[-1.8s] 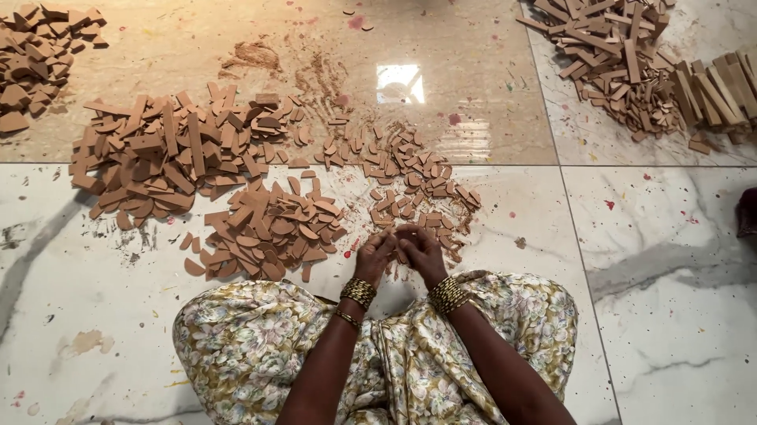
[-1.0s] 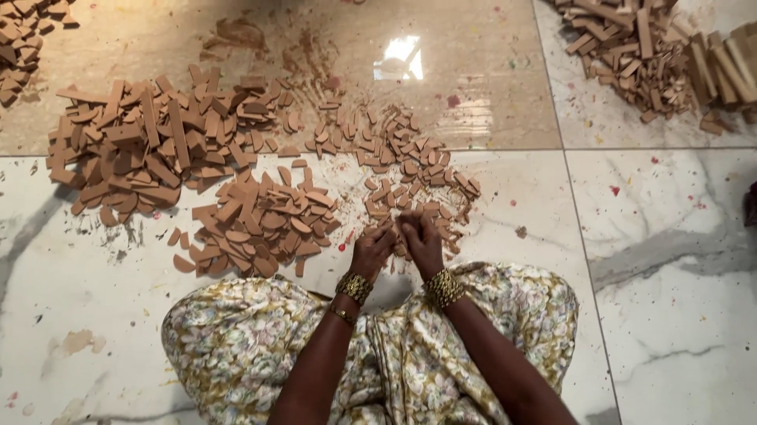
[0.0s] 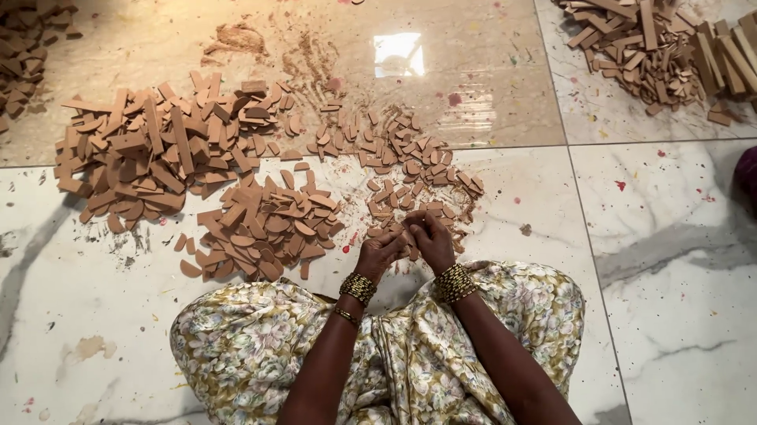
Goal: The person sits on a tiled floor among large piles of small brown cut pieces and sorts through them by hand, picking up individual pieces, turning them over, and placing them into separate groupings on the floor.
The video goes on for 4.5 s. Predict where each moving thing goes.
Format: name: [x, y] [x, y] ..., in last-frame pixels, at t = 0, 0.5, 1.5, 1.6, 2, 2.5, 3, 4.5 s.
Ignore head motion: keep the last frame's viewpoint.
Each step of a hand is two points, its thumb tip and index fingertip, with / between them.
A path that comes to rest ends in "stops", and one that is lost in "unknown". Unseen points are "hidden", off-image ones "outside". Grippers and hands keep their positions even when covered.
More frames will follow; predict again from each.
dark brown sandpaper scrap: [415, 221] [410, 229] [419, 218] [422, 218] [420, 218] [412, 224] [454, 208] [415, 212]
left hand: [401, 235]/[405, 230] [390, 222]/[400, 226] [407, 235]/[405, 221] [407, 234]/[404, 217] [407, 232]/[407, 217] [397, 228]/[404, 216] [326, 212]/[341, 205] [396, 226]/[404, 214]
right hand: [412, 227]/[407, 220] [414, 231]/[415, 218] [416, 222]/[420, 207] [419, 217]/[424, 204] [420, 219]/[420, 208] [415, 224]/[413, 212] [450, 203]/[447, 197] [409, 221]/[406, 215]

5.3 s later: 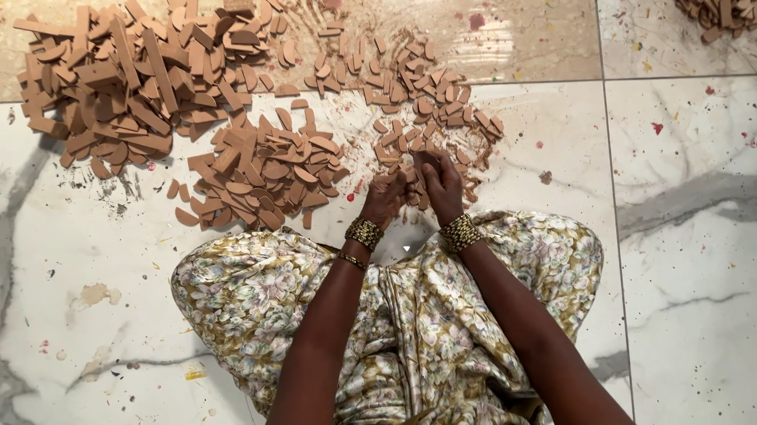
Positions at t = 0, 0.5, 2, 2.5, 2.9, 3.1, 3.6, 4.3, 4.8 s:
dark brown sandpaper scrap: [422, 162] [420, 165] [417, 172] [449, 161] hidden hidden hidden [436, 156] [417, 162]
left hand: [401, 168]/[415, 178] [391, 164]/[403, 168] [414, 189]/[405, 169] [352, 149]/[335, 149] [387, 162]/[384, 155] [402, 171]/[400, 165] [408, 175]/[405, 168] [400, 174]/[401, 167] [405, 169]/[408, 158]
right hand: [425, 165]/[423, 157] [421, 168]/[420, 157] [421, 173]/[420, 163] [449, 158]/[447, 149] [423, 177]/[416, 149] [407, 185]/[414, 169] [414, 181]/[416, 173] [422, 167]/[427, 164] [409, 180]/[409, 171]

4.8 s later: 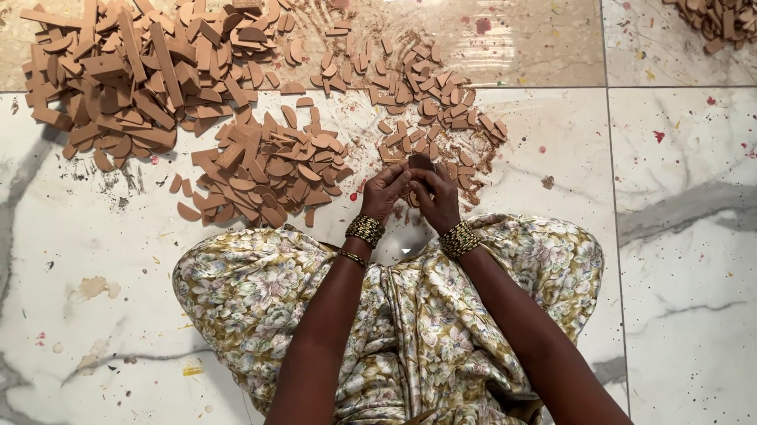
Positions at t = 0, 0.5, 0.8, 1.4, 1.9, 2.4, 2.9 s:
dark brown sandpaper scrap: [420, 163] [418, 170] [423, 168] [421, 171] [407, 182] [427, 169] [421, 176]
left hand: [408, 170]/[411, 159] [412, 177]/[417, 166] [417, 183]/[423, 168] [406, 174]/[415, 170] [385, 163]/[401, 156] [405, 175]/[413, 170] [399, 174]/[404, 160]
right hand: [411, 181]/[412, 172] [420, 168]/[422, 152] [424, 169]/[425, 156] [425, 170]/[421, 160] [415, 182]/[410, 173] [429, 170]/[424, 166] [421, 177]/[417, 170]

